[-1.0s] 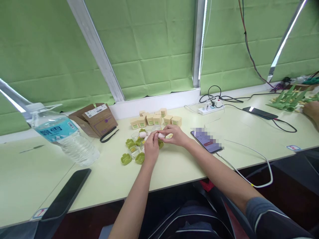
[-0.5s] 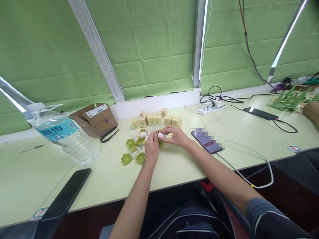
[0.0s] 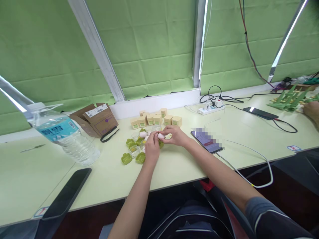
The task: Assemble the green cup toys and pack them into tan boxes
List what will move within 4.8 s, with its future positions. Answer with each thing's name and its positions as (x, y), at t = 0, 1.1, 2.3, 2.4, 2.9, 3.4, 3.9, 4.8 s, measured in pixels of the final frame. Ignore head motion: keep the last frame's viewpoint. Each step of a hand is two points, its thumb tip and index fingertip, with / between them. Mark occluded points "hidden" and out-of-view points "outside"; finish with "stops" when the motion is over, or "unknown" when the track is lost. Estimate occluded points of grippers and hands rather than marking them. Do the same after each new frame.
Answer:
green plastic cup: (160, 144) (158, 135) stops
left hand: (157, 135)/(160, 132) (163, 138)/(159, 129) stops
right hand: (161, 138)/(159, 136) (162, 134)/(160, 130) (164, 130)/(163, 135) (164, 129)/(164, 134) (170, 130)/(167, 129) (161, 133)/(157, 124) (161, 134)/(157, 127) (166, 134)/(162, 124)

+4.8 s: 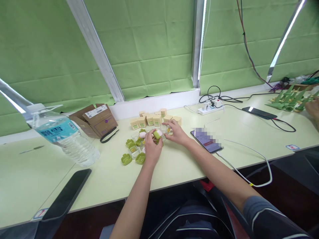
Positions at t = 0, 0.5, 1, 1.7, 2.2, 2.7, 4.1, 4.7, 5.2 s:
green plastic cup: (157, 135) (156, 135) (157, 134) (159, 134) (160, 133) (161, 134) (162, 133) (162, 134) (165, 134)
left hand: (161, 138)/(157, 130) (160, 138)/(157, 130) (160, 139)/(157, 130) (160, 139)/(158, 129) (158, 138)/(159, 128) (159, 136)/(158, 132) (160, 136)/(161, 141) (158, 135)/(158, 137) (159, 135)/(161, 136)
right hand: (166, 134)/(162, 124) (163, 136)/(159, 126) (163, 136)/(158, 127) (162, 137)/(158, 128) (163, 137)/(158, 128) (163, 137)/(158, 128) (161, 137)/(158, 128) (160, 140)/(158, 131) (161, 140)/(159, 131)

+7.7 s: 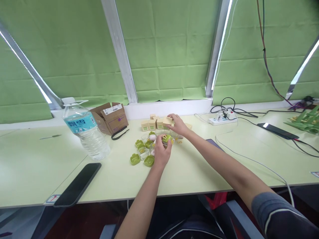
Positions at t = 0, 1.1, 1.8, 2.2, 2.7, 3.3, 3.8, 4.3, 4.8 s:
green plastic cup: (166, 139) (164, 139) (166, 142) (168, 144) (168, 144) (171, 145) (167, 144) (169, 145) (172, 145)
small tan box: (168, 122) (179, 140) (180, 137) (179, 138) (179, 138) (181, 138) (178, 136) (181, 139) (182, 140)
left hand: (169, 140)/(166, 137) (161, 136)/(161, 130) (171, 139)/(171, 136) (177, 142)/(171, 134) (174, 141)/(170, 135) (180, 144)/(174, 132) (173, 140)/(171, 133) (174, 140)/(173, 132) (178, 146)/(177, 134)
right hand: (167, 126)/(168, 118) (178, 131)/(176, 130) (176, 135)/(176, 129) (179, 132)/(177, 128) (178, 134)/(175, 132) (180, 131)/(175, 133) (177, 134)/(175, 131) (180, 131)/(177, 133) (182, 133)/(178, 134)

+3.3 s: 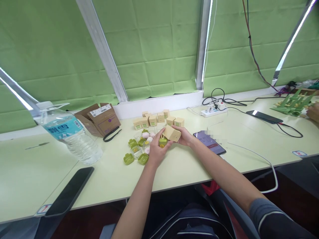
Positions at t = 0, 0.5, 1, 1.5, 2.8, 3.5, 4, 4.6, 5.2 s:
green plastic cup: (162, 141) (159, 141) (160, 142) (164, 142) (160, 144) (156, 142) (151, 142) (154, 141) (162, 142)
small tan box: (172, 133) (169, 132) (172, 134) (174, 136) (176, 131) (174, 130) (165, 136) (169, 135) (169, 138)
left hand: (171, 140)/(165, 129) (165, 136)/(162, 130) (166, 137)/(164, 128) (170, 142)/(168, 130) (164, 143)/(167, 139) (160, 137)/(157, 132) (154, 135)/(155, 135) (159, 136)/(155, 136) (166, 138)/(167, 132)
right hand: (171, 127)/(167, 129) (167, 131)/(166, 128) (171, 127)/(168, 129) (173, 128)/(169, 130) (175, 121)/(170, 126) (177, 118)/(171, 124) (169, 132)/(164, 129) (167, 132)/(165, 129) (166, 133)/(164, 130)

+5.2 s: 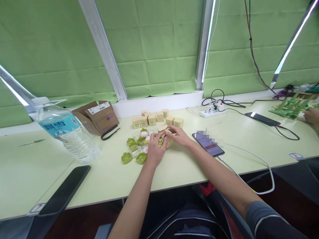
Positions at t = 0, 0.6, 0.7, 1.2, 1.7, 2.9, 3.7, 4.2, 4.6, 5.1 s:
green plastic cup: (160, 141) (162, 142) (162, 142) (161, 142) (161, 142) hidden (155, 129) (156, 132) (158, 133) (162, 135)
small tan box: (168, 138) (169, 139) (169, 139) (169, 139) (169, 140) (168, 142) (167, 145) stops
right hand: (165, 133)/(163, 130) (167, 129)/(167, 127) (168, 129)/(166, 128) (169, 128)/(163, 126) (170, 128)/(163, 126) (166, 132)/(162, 132) (164, 137)/(164, 135) (164, 140)/(163, 132) stops

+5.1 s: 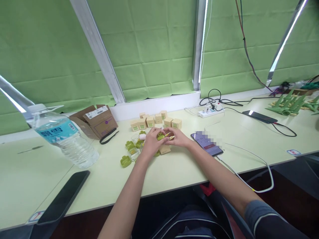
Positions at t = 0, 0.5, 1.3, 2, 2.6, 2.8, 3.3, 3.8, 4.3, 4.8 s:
left hand: (168, 137)/(166, 135) (168, 138)/(167, 136) (157, 138)/(160, 136) (156, 141)/(162, 139) (159, 137)/(159, 134) (159, 138)/(160, 137) (159, 140)/(161, 139) (161, 140)/(161, 143) (159, 138)/(160, 144) (162, 140)/(163, 137)
right hand: (163, 144)/(162, 133) (163, 144)/(163, 134) (165, 132)/(163, 131) (165, 135)/(165, 127) (166, 136)/(164, 135) (167, 136)/(164, 135) (164, 136)/(163, 136) (165, 138)/(162, 136) (163, 138)/(161, 136) (167, 135)/(165, 136)

